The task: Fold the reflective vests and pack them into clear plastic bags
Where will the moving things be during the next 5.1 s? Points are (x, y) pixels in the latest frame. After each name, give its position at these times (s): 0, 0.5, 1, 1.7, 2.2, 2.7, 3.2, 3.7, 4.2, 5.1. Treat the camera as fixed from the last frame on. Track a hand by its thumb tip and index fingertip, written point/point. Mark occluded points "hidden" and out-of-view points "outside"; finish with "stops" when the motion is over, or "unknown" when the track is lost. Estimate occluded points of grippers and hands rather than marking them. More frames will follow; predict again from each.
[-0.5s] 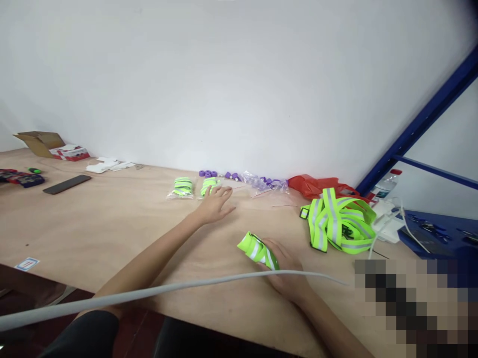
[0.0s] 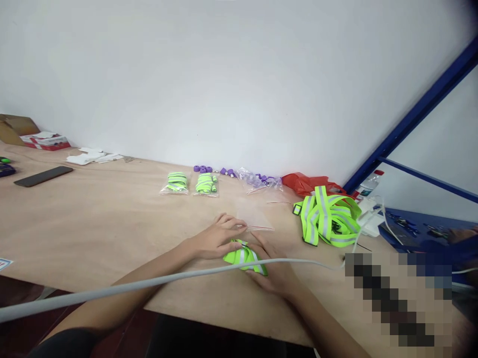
folded neon reflective vest: (245, 258) (248, 255) (234, 286) (229, 316) (228, 316) (229, 308) (228, 306) (229, 306) (229, 304) (229, 302)
clear zip plastic bag: (252, 215) (257, 222) (247, 245) (236, 258) (235, 259) (232, 254) (232, 254) (233, 255) (235, 254) (238, 253)
left hand: (243, 247)/(253, 231) (246, 257)/(258, 229) (234, 279)/(254, 227) (207, 230)/(196, 245) (205, 246)/(205, 244) (206, 232)/(206, 230) (206, 242)/(202, 242) (207, 239)/(202, 244) (209, 238)/(208, 238) (211, 231)/(211, 232)
right hand: (249, 268)/(244, 243) (248, 264)/(244, 240) (240, 301)/(231, 269) (241, 338)/(227, 298) (239, 336)/(229, 297) (236, 327)/(230, 293) (236, 323)/(231, 291) (236, 323)/(231, 290) (239, 319)/(235, 293) (242, 315)/(234, 288)

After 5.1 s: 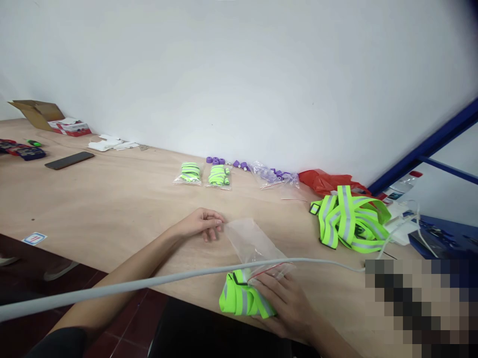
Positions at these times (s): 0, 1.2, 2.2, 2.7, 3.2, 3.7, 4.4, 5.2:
clear zip plastic bag: (257, 251) (255, 249) (251, 253) (249, 252) (247, 251) (246, 251) (255, 253) (258, 256)
left hand: (226, 225)/(224, 225) (223, 222)/(217, 227) (228, 225)/(237, 221) (232, 234)/(238, 226) (236, 208)/(235, 215) (242, 212)/(237, 214) (252, 274)/(267, 241) (262, 283)/(271, 246)
right hand: (256, 311)/(249, 283) (256, 309)/(250, 286) (251, 317)/(247, 291) (250, 316)/(244, 289) (251, 317)/(246, 291) (249, 319)/(244, 288) (252, 312)/(246, 279) (250, 312)/(244, 277)

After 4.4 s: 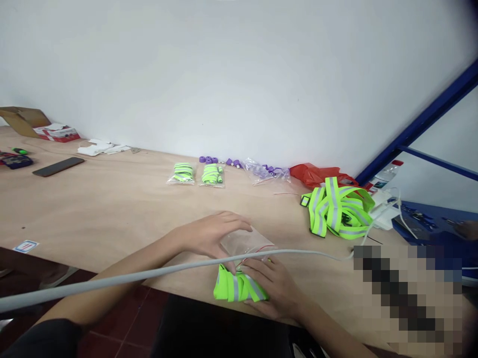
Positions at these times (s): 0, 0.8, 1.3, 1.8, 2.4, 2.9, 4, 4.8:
folded neon reflective vest: (238, 285) (237, 285) (237, 299) (245, 297) (279, 259) (264, 254) (265, 260) (265, 265)
clear zip plastic bag: (246, 246) (249, 248) (244, 258) (233, 241) (231, 238) (234, 242) (232, 248) (232, 248)
left hand: (242, 264)/(256, 233) (252, 271)/(260, 238) (234, 279)/(278, 253) (238, 256)/(263, 229) (232, 258)/(252, 220) (247, 266)/(263, 227) (250, 274)/(266, 243) (253, 275)/(267, 242)
right hand: (245, 300)/(239, 270) (244, 301)/(237, 269) (244, 318)/(235, 279) (254, 320)/(245, 281) (282, 268)/(279, 250) (267, 266)/(261, 245) (266, 272)/(271, 238) (272, 279)/(268, 251)

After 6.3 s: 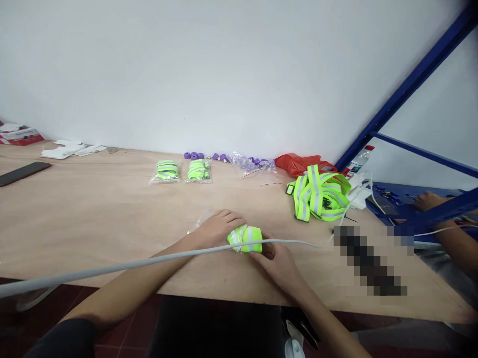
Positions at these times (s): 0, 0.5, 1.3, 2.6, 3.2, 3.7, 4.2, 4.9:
folded neon reflective vest: (245, 239) (240, 236) (218, 230) (215, 231) (212, 227) (231, 217) (234, 234) (235, 240)
clear zip plastic bag: (220, 232) (219, 231) (216, 230) (215, 231) (212, 227) (231, 217) (234, 234) (235, 238)
left hand: (241, 250)/(248, 226) (246, 253)/(249, 224) (247, 254)/(248, 235) (244, 261)/(248, 237) (243, 250)/(254, 237) (236, 220)/(245, 201) (243, 211)/(244, 201) (239, 207)/(250, 209)
right hand: (251, 250)/(250, 231) (250, 246)/(250, 234) (243, 245)/(243, 240) (241, 255)/(237, 259) (244, 256)/(233, 253) (254, 229)/(253, 210) (250, 209)/(248, 214) (251, 216)/(260, 214)

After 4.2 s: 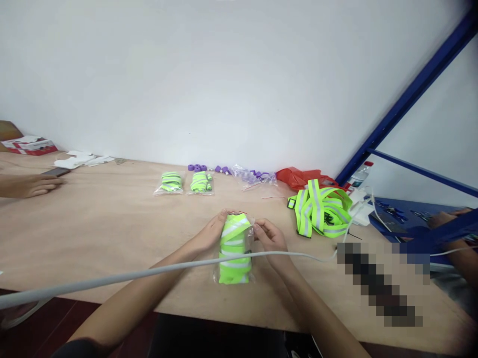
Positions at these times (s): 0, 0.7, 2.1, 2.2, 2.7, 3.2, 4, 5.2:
left hand: (244, 226)/(245, 215) (241, 222)/(252, 224) (236, 220)/(233, 219) (237, 220)/(234, 223) (240, 223)/(237, 223) (237, 221)/(234, 225) (239, 223)/(238, 226) (241, 221)/(243, 219)
right hand: (252, 224)/(250, 229) (253, 231)/(262, 229) (239, 222)/(240, 219) (240, 223)/(242, 219) (240, 221)/(242, 225) (238, 227)/(238, 220) (239, 226)/(241, 228) (245, 221)/(244, 221)

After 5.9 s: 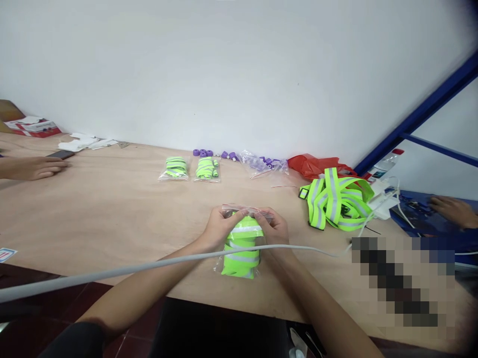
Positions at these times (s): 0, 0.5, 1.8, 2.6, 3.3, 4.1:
left hand: (250, 210)/(249, 212) (250, 212)/(249, 212) (252, 213)/(248, 213) (252, 214)/(248, 215) (250, 212)/(247, 213) (235, 201)/(227, 210)
right hand: (254, 212)/(253, 215) (253, 213)/(252, 216) (251, 214)/(250, 217) (250, 215)/(249, 218) (252, 213)/(251, 217) (267, 208)/(264, 216)

